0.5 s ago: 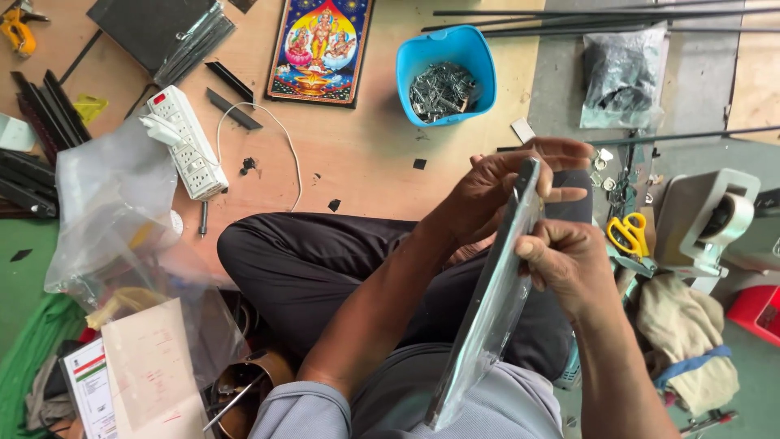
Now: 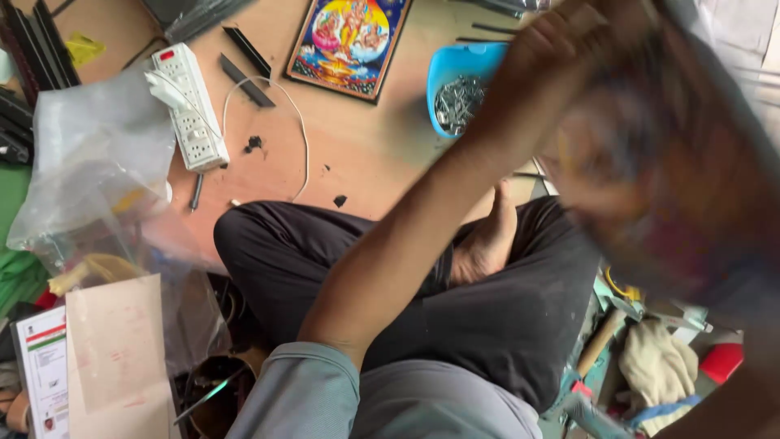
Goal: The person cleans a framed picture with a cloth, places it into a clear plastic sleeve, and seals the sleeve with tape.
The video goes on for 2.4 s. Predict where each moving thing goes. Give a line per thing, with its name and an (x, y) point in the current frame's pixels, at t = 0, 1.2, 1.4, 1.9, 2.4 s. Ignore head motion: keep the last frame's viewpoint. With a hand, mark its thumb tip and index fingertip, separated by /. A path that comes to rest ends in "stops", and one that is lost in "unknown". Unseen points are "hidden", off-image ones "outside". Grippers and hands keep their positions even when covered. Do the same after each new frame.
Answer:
framed deity picture in clear plastic sleeve: (670, 159) outside outside stops
colorful deity picture in black frame: (349, 33) (349, 33) (349, 33) (372, 36) (323, 21)
left hand: (596, 42)/(587, 30) (355, 120)/(348, 119) (345, 106)/(331, 98) (353, 95)/(323, 80) (328, 74)/(329, 66)
right hand: (689, 283)/(694, 277) (592, 4)/(589, 15) (574, 45)/(585, 30) (398, 115)/(417, 90) (458, 138)/(454, 134)

